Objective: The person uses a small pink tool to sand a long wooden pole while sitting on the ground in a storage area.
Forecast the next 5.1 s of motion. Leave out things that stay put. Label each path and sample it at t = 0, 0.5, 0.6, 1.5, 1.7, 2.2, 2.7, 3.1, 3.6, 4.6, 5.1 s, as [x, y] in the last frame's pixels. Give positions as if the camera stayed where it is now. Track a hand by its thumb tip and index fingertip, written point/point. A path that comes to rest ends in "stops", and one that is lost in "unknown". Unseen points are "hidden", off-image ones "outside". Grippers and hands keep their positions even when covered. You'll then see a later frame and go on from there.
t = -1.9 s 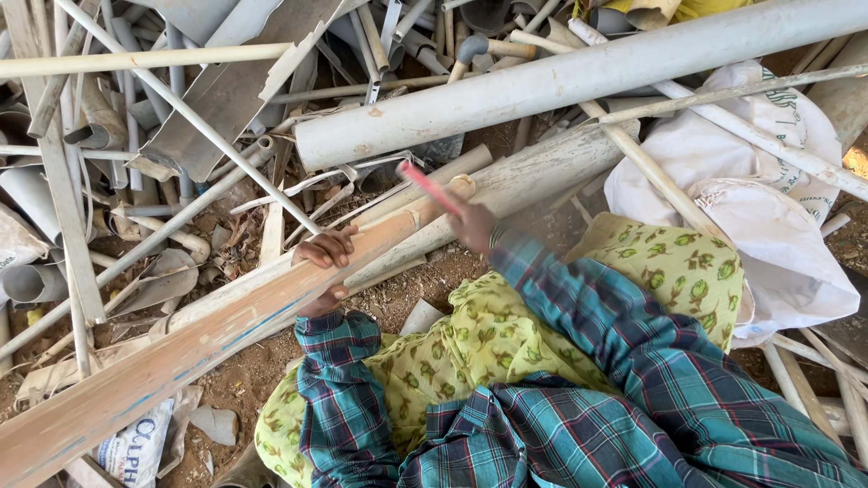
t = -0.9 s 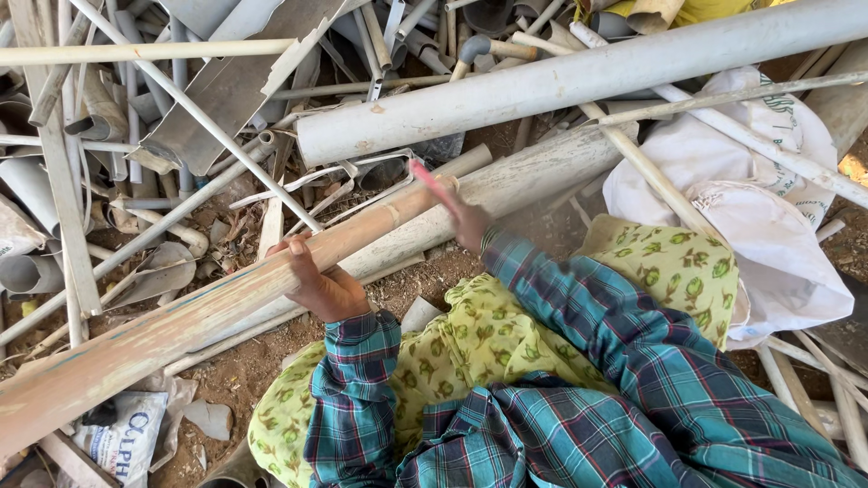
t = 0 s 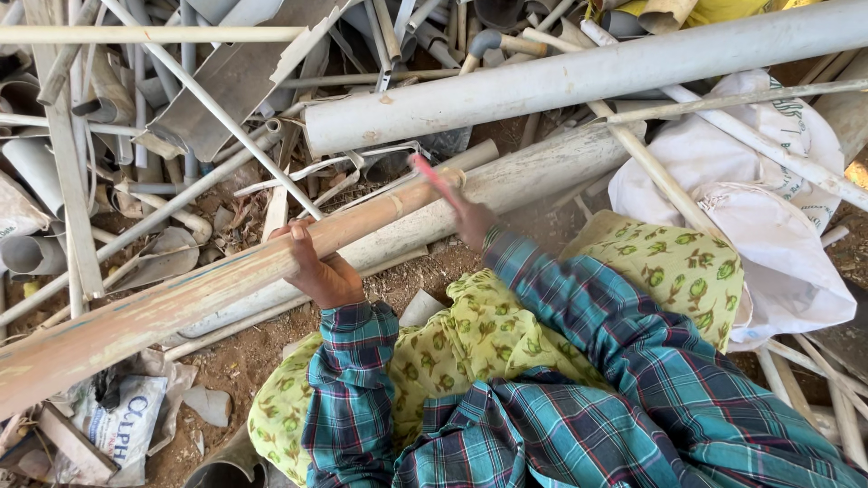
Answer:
long tan pipe-like pole: [224, 282] [223, 287] [225, 276] [228, 298] [234, 296] [233, 283] [229, 286] [222, 296] [228, 283] [214, 293] [223, 283]
small pink flat tool: [437, 182] [439, 186] [417, 191] [446, 180] [420, 193] [454, 181] [422, 188] [404, 195] [417, 196] [439, 189] [405, 201]
left hand: [297, 235]/[286, 232] [341, 220]/[319, 217] [345, 219]/[321, 216] [394, 240]/[365, 212] [395, 239]/[367, 211] [381, 225]/[348, 203] [350, 216]/[321, 209] [334, 224]/[308, 222] [329, 228]/[285, 231] [325, 224]/[314, 227] [332, 225]/[318, 221]
right hand: [453, 218]/[444, 183] [449, 219]/[445, 182] [446, 221]/[438, 185] [454, 212]/[448, 181] [450, 213]/[442, 179] [452, 217]/[445, 185] [446, 215]/[440, 178] [431, 223]/[426, 188] [435, 218]/[434, 189] [445, 220]/[442, 191] [432, 223]/[428, 193]

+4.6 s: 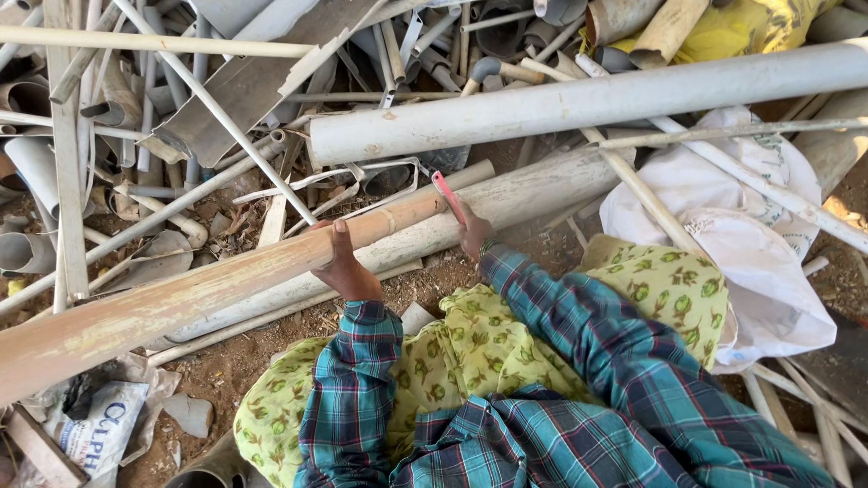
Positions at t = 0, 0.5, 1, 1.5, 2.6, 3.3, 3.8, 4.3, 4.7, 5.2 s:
long tan pipe-like pole: [224, 282] [235, 272] [237, 255] [240, 265] [250, 256] stops
small pink flat tool: [449, 198] [415, 207] [402, 205] [424, 199] [449, 188] [451, 188] [449, 193] [417, 199] [428, 191] [465, 187]
left hand: [341, 222]/[328, 224] [349, 223]/[334, 219] [339, 223]/[319, 212] [373, 229]/[352, 214] [383, 227]/[360, 211] [357, 218]/[342, 213] [358, 218]/[339, 213] [354, 217]/[340, 214] [361, 219]/[344, 212] [367, 221]/[354, 212]
right hand: [452, 229]/[452, 200] [441, 231]/[438, 201] [427, 245]/[422, 211] [443, 227]/[444, 191] [452, 214]/[458, 186] [453, 219]/[456, 189] [453, 218]/[457, 192] [448, 222]/[446, 197] [451, 217]/[452, 188] [461, 214]/[465, 180]

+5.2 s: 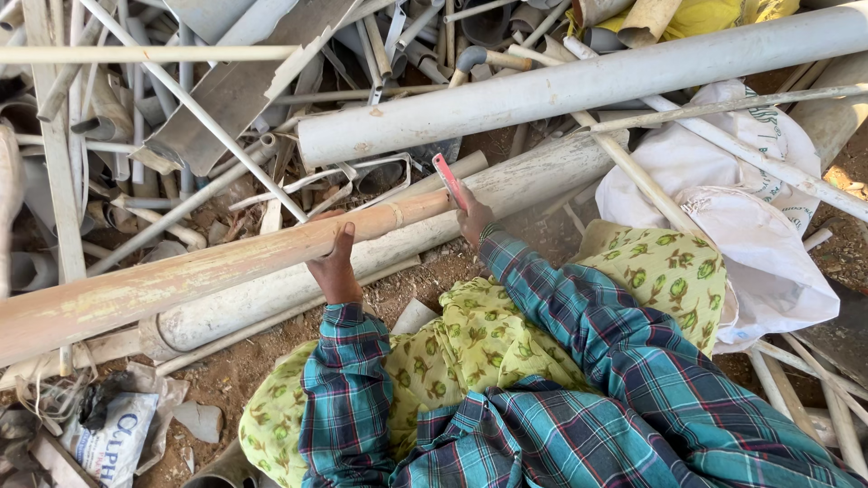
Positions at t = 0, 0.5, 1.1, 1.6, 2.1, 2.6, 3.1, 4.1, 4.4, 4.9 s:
long tan pipe-like pole: [228, 263] [229, 256] [233, 264] [231, 264] [234, 267] [239, 266] [244, 274] [253, 303] stops
small pink flat tool: [450, 183] [427, 189] [447, 183] [442, 185] [412, 192] [454, 177] [457, 176] [416, 191] [449, 185] [422, 190]
left hand: [350, 222]/[336, 214] [353, 222]/[334, 210] [365, 227]/[344, 217] [360, 226]/[339, 216] [357, 226]/[338, 217] [369, 236]/[347, 216] [389, 246]/[368, 218] [401, 264]/[388, 232] [405, 265]/[391, 233] [402, 258]/[389, 227]

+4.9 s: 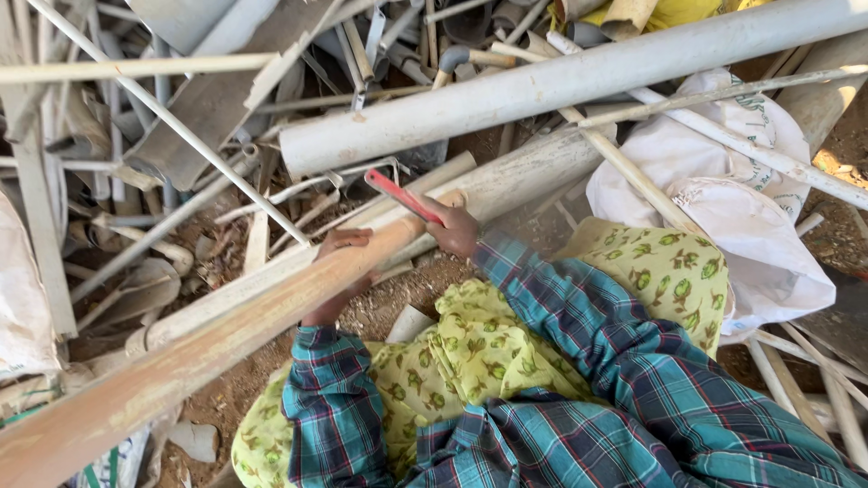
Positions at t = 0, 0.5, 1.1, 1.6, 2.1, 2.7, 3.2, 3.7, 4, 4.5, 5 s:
long tan pipe-like pole: [228, 333] [219, 290] [221, 288] [228, 285] [229, 284] [229, 285] [231, 277] [231, 279] [232, 274] [233, 280] [226, 281]
small pink flat tool: [403, 197] [412, 188] [424, 187] [384, 197] [379, 192] [393, 197] [412, 184] [430, 186] [423, 179] [394, 193] [390, 196]
left hand: [384, 272]/[366, 242] [349, 240]/[327, 232] [353, 246]/[330, 229] [349, 245]/[326, 228] [352, 246]/[328, 227] [346, 242]/[317, 233] [328, 241]/[301, 238] [320, 235]/[320, 247] [318, 237]/[313, 262] [311, 239]/[302, 247] [312, 237]/[312, 249]
right hand: [436, 211]/[423, 178] [431, 216]/[426, 188] [438, 216]/[430, 185] [423, 220]/[414, 187] [407, 234]/[398, 195] [428, 215]/[423, 184] [432, 218]/[429, 187] [433, 224]/[429, 188] [436, 219]/[439, 185] [412, 225]/[411, 188] [416, 224]/[413, 189]

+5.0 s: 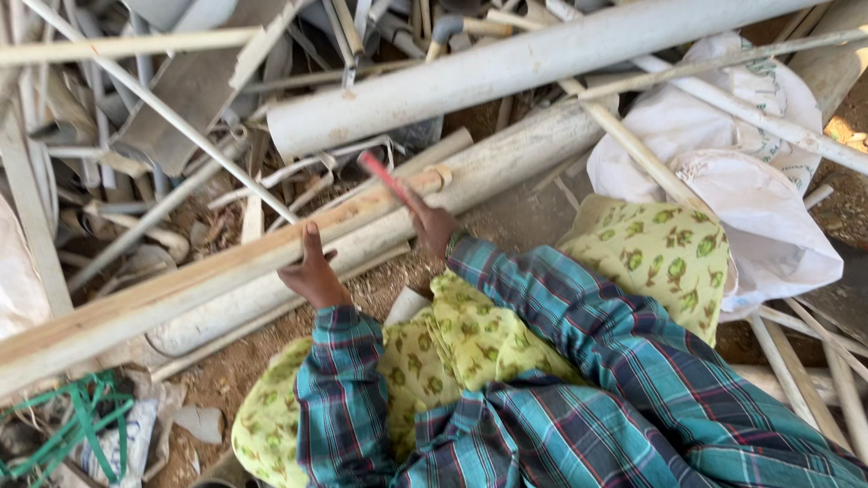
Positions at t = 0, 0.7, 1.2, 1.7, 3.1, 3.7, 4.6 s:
long tan pipe-like pole: [224, 268] [232, 261] [227, 262] [229, 260] [228, 298] [231, 301] [236, 301]
small pink flat tool: [389, 182] [409, 166] [439, 163] [417, 163] [385, 183] [381, 189] [398, 176]
left hand: [310, 223]/[311, 236] [312, 227]/[316, 244] [326, 223]/[306, 223] [343, 231]/[317, 212] [367, 254]/[342, 225] [369, 257]/[344, 227] [371, 250]/[349, 225]
right hand: [417, 210]/[413, 175] [432, 199]/[435, 170] [443, 193]/[444, 166] [428, 194]/[423, 168] [427, 200]/[414, 175] [406, 208]/[388, 173] [434, 195]/[421, 169]

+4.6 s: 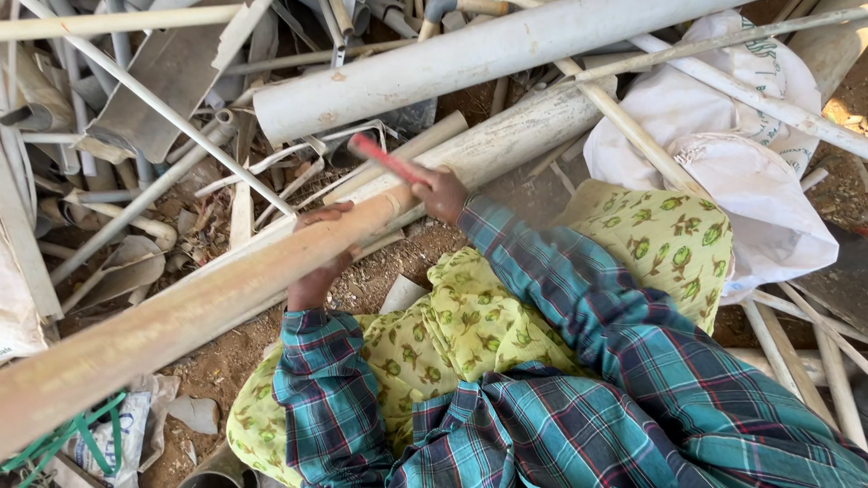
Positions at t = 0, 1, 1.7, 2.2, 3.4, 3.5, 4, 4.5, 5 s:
long tan pipe-like pole: [224, 294] [212, 263] [203, 265] [206, 266] [210, 272] [206, 262] [222, 266] [215, 264] [212, 258]
small pink flat tool: [389, 161] [416, 148] [385, 159] [423, 145] [390, 163] [417, 145] [424, 148] [409, 152] [379, 161]
left hand: [363, 239]/[340, 213] [305, 214]/[299, 221] [308, 217]/[299, 218] [307, 218]/[303, 221] [305, 216]/[311, 228] [311, 219]/[314, 228] [324, 221]/[303, 216] [338, 220]/[316, 204] [340, 223]/[319, 201]
right hand: [427, 181]/[413, 154] [425, 176]/[424, 150] [410, 190]/[407, 161] [424, 175]/[426, 149] [415, 183]/[411, 153] [431, 178]/[435, 153] [428, 177]/[430, 154] [425, 170]/[421, 144] [421, 177]/[410, 154]

